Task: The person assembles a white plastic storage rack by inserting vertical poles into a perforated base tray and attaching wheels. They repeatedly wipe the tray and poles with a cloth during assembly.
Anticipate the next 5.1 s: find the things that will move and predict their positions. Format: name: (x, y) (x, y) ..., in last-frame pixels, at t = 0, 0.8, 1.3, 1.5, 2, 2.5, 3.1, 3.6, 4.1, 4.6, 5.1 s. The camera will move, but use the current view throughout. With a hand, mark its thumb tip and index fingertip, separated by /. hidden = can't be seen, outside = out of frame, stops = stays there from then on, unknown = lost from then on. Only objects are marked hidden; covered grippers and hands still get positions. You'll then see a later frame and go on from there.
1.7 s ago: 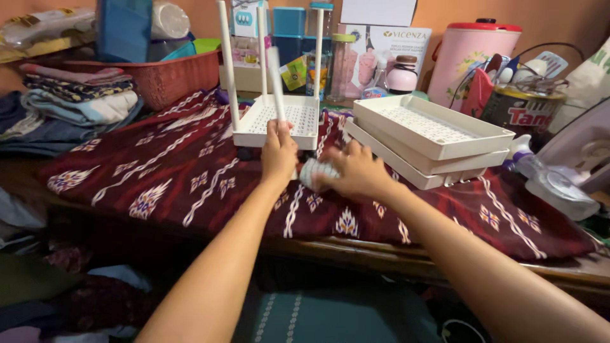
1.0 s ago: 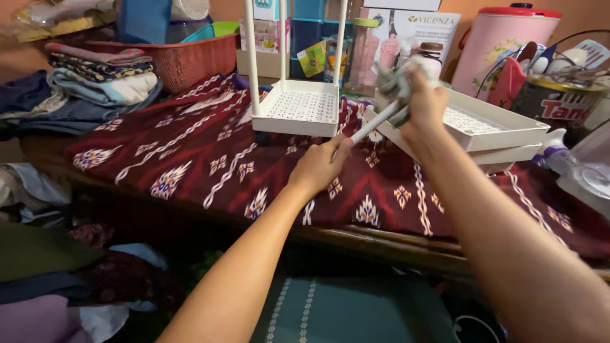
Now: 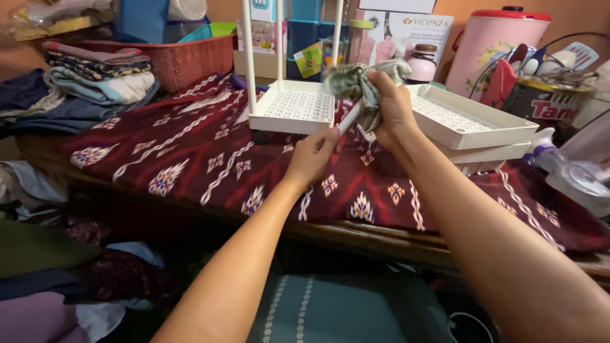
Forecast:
white plastic pole: (356, 110) (358, 71) (263, 108) (252, 115) (318, 78) (366, 53) (339, 50) stops
green checked cloth: (364, 86) (323, 120) (315, 146) (343, 151) (361, 155) stops
left hand: (334, 133)/(335, 149) (313, 125)/(323, 157) (285, 115)/(295, 118) (264, 118)/(269, 113) (337, 114)/(333, 105) (318, 135)/(308, 119) (317, 135)/(308, 117) (317, 129)/(304, 111) (318, 130)/(305, 115) (316, 129)/(305, 113) (323, 135)/(304, 117)
right hand: (371, 74)/(366, 80) (324, 111)/(323, 117) (316, 162)/(316, 148) (337, 148)/(341, 147) (334, 140)/(332, 128) (334, 99)/(339, 99) (324, 102)/(336, 93) (318, 69)/(316, 76) (329, 70)/(323, 75) (320, 33)/(328, 61) (326, 40)/(326, 68)

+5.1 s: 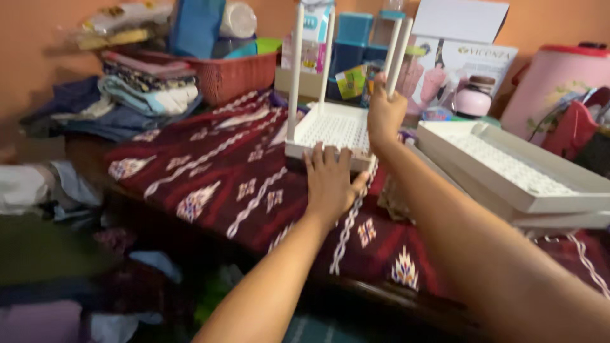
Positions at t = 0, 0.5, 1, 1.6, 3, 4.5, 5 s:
white plastic pole: (391, 84) (384, 89) (308, 79) (302, 99) stops
green checked cloth: (393, 198) (393, 198) (393, 198) (394, 198) (395, 180) (449, 192) (389, 194)
white wheeled rack base with poles: (333, 132) (337, 138) (316, 136) (315, 153) stops
white perforated tray: (510, 167) (517, 163) (451, 113) (356, 147) (402, 156) (414, 121) (411, 122)
left hand: (365, 177)/(346, 156) (377, 180)/(337, 147) (307, 119)/(291, 135) (302, 152)/(295, 148) (319, 154)/(328, 147) (305, 100)/(259, 85) (370, 149)/(365, 145)
right hand: (379, 75)/(375, 103) (468, 166)/(489, 149) (491, 165)/(485, 162) (418, 204)/(431, 195) (363, 225)/(351, 218) (411, 222)/(420, 216) (365, 218)/(367, 204)

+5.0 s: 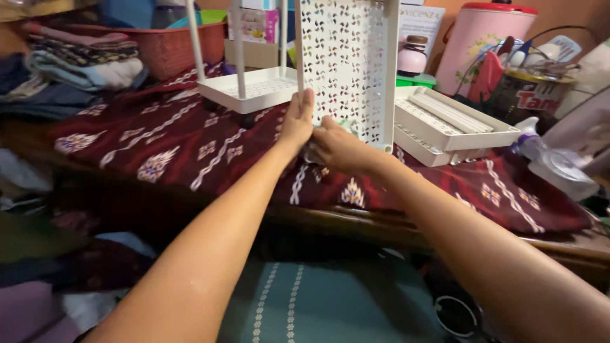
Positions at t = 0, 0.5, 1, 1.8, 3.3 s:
green checked cloth: (334, 135) (330, 139) (329, 135) (375, 118) (301, 135)
white perforated tray: (346, 67) (349, 69) (350, 73) (345, 67) (337, 92)
left hand: (309, 90)/(307, 91) (303, 89)/(310, 91) (301, 91)/(312, 91) (300, 87)/(307, 91) (271, 99)/(269, 91)
right hand: (310, 150)/(312, 140) (314, 153)/(311, 143) (314, 150)/(313, 145) (349, 149)/(349, 140) (284, 144)/(284, 140)

